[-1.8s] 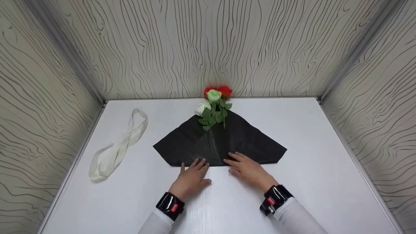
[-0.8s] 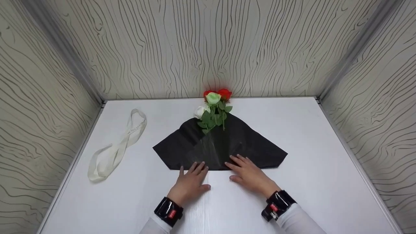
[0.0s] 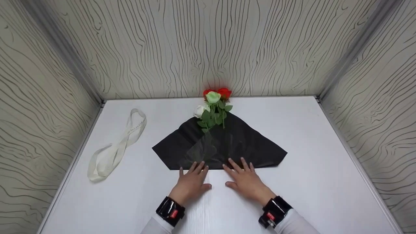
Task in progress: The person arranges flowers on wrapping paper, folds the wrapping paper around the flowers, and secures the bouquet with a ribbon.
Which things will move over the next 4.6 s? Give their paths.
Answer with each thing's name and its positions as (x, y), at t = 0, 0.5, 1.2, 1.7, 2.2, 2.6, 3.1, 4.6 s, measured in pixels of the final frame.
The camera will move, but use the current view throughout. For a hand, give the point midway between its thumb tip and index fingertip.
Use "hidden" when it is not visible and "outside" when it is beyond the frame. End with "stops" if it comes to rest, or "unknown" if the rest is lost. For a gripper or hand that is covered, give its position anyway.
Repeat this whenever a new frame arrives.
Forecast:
right hand: (231, 179) (251, 179) (248, 174) (241, 178) unknown

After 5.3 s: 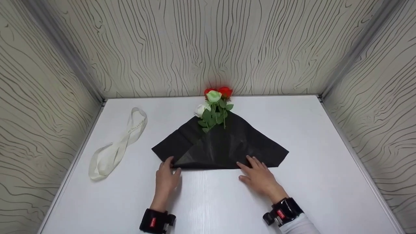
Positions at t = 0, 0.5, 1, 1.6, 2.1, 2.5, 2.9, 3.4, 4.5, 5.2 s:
black wrapping paper: (220, 146) (220, 145) (220, 145) (221, 145) (225, 144) (229, 142) (230, 142) (231, 143) (231, 142) (230, 149)
left hand: (181, 167) (178, 157) (188, 161) (189, 161) (214, 153) (221, 160) (222, 160) (226, 168) (234, 169) (233, 178)

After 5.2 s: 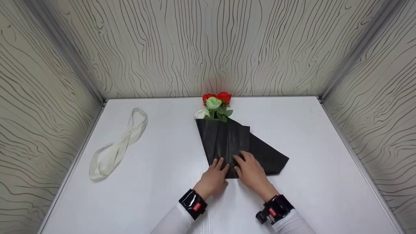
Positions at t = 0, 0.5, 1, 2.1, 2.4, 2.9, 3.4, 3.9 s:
left hand: (233, 178) (230, 181) (222, 169) (204, 144) (209, 153) (216, 177) (223, 200) (221, 186)
right hand: (240, 166) (233, 174) stops

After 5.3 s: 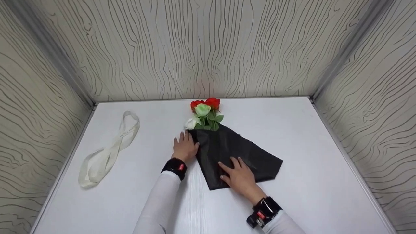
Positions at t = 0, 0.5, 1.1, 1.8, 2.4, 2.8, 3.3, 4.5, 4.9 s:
black wrapping paper: (224, 157) (223, 157) (223, 156) (223, 150) (222, 150) (222, 150) (222, 148) (210, 147) (205, 149)
left hand: (199, 144) (208, 165) (222, 206) (226, 189) (227, 185) (227, 185) (227, 185) (215, 181) (223, 192)

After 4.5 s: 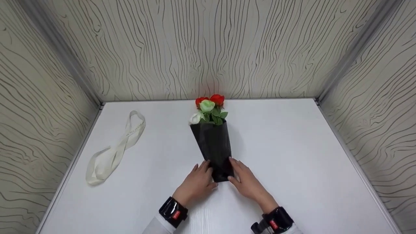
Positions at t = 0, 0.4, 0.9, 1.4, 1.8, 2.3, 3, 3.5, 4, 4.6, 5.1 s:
black wrapping paper: (214, 147) (209, 149) (207, 150) (207, 151) (206, 151) (205, 150) (210, 157) stops
bunch of artificial roses: (209, 111) (209, 111) (209, 111) (209, 111) (209, 111) (209, 111) (219, 116) (221, 116) (225, 117) stops
left hand: (219, 181) (227, 192) (222, 174) (219, 177) (219, 178) (217, 176) (223, 189) (221, 188) (224, 196) (226, 204) (225, 206)
right hand: (234, 172) (229, 174) (227, 175) (233, 169) (229, 171) (226, 172) (229, 183) (223, 181) (221, 181) (228, 198) (229, 194)

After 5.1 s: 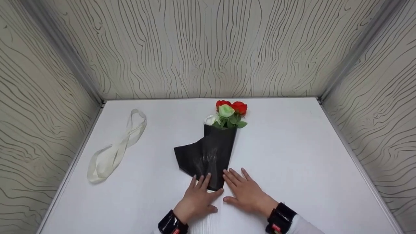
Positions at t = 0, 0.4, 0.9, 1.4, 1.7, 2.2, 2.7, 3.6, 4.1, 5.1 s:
left hand: (225, 205) (225, 203) (224, 204) (224, 204) (225, 204) (225, 203) (225, 203) (222, 185) (220, 184) unknown
right hand: (229, 193) (226, 187) (229, 167) (234, 148) unknown

